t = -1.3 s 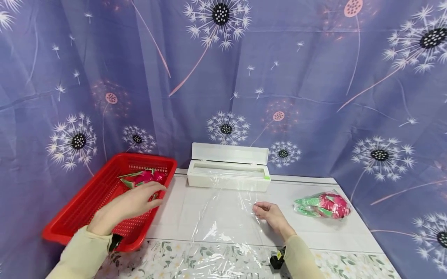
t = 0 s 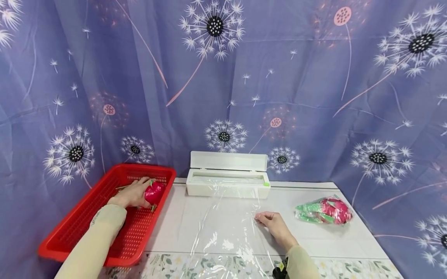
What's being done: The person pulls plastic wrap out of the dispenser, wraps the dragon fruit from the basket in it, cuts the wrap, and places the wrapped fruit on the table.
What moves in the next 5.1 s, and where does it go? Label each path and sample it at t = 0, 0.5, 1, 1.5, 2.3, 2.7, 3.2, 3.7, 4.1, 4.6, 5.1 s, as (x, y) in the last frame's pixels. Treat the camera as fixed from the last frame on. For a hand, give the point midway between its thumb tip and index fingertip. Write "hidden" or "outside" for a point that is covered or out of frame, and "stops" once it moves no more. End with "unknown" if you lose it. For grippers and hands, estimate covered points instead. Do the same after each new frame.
pink dragon fruit with green tips: (147, 193) (147, 192) (151, 183) (169, 176) (243, 212) (242, 215) (239, 218) (247, 221) (246, 224) (243, 223) (244, 228)
clear plastic wrap sheet: (226, 239) (228, 238) (229, 238) (228, 238) (233, 238) (234, 240) (234, 241) (237, 244) (238, 245) (236, 245) (234, 242)
left hand: (155, 194) (155, 191) (159, 182) (180, 176) (253, 213) (251, 216) (248, 218) (256, 223) (253, 226) (250, 224) (206, 269)
right hand: (259, 217) (259, 216) (260, 217) (260, 216) (262, 218) (262, 217) (261, 216) (262, 217) (262, 216) (267, 219) (271, 266)

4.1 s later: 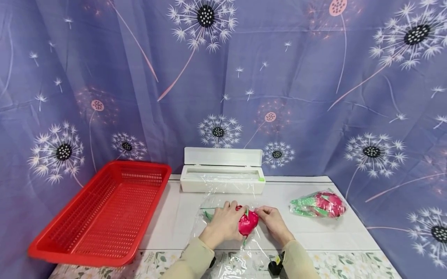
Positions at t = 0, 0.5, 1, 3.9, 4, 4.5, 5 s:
clear plastic wrap sheet: (233, 241) (231, 241) (228, 239) (232, 237) (232, 237) (233, 225) (232, 215)
left hand: (248, 222) (244, 220) (200, 267) outside outside (185, 261) (190, 222)
right hand: (257, 212) (262, 214) (266, 261) (288, 272) (287, 271) (287, 260) (283, 234)

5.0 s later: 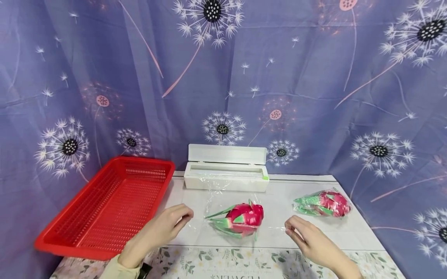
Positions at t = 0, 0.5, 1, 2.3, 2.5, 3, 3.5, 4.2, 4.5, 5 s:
pink dragon fruit with green tips: (241, 219) (241, 219) (241, 219) (241, 219) (241, 219) (235, 200) (236, 200) (234, 198) stops
clear plastic wrap sheet: (236, 212) (235, 205) (236, 202) (234, 196) (235, 197) (235, 195) stops
left hand: (194, 219) (198, 195) (204, 185) (205, 178) (220, 190) (236, 201) (237, 201) (236, 199) (231, 195) (228, 192)
right hand: (287, 233) (284, 210) (276, 199) (271, 198) (276, 193) (246, 206) (244, 201) (241, 198) (237, 194) (237, 192)

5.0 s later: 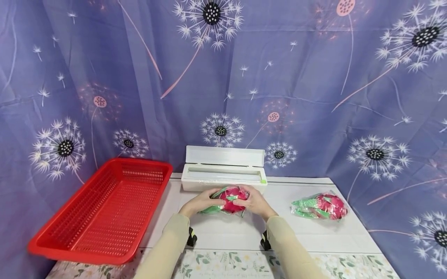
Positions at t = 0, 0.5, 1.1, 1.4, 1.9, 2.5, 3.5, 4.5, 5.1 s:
left hand: (226, 194) (224, 196) (211, 200) (211, 204) (213, 203) (210, 203) (248, 203) (246, 200) (247, 198)
right hand: (235, 194) (242, 189) (254, 195) (252, 200) (250, 203) (250, 203) (247, 213) (260, 202) (261, 198)

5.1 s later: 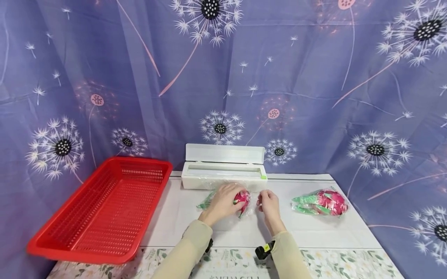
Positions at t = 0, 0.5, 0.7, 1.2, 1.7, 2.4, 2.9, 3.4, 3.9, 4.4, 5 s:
clear plastic wrap sheet: (230, 195) (228, 195) (227, 194) (224, 194) (223, 194) (218, 195) (221, 196) (222, 196) (225, 196) stops
left hand: (248, 196) (249, 193) (251, 194) (252, 202) (250, 201) (250, 193) (211, 189) (215, 191) (215, 193) (210, 193) (205, 192)
right hand: (261, 196) (257, 205) (254, 206) (254, 208) (257, 200) (251, 192) (253, 187) (254, 188) (250, 190) (256, 194) (255, 194)

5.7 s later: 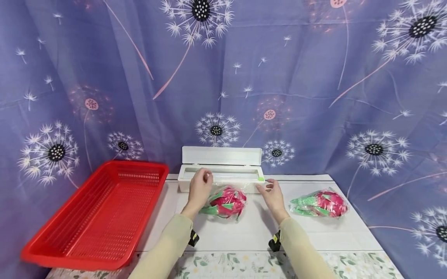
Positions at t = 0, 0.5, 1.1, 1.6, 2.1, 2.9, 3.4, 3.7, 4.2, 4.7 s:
left hand: (214, 174) (254, 173) (264, 179) (262, 177) (253, 175) (254, 178) (249, 178) (247, 180) (245, 180) (243, 180)
right hand: (264, 183) (258, 177) (256, 182) (259, 180) (256, 176) stops

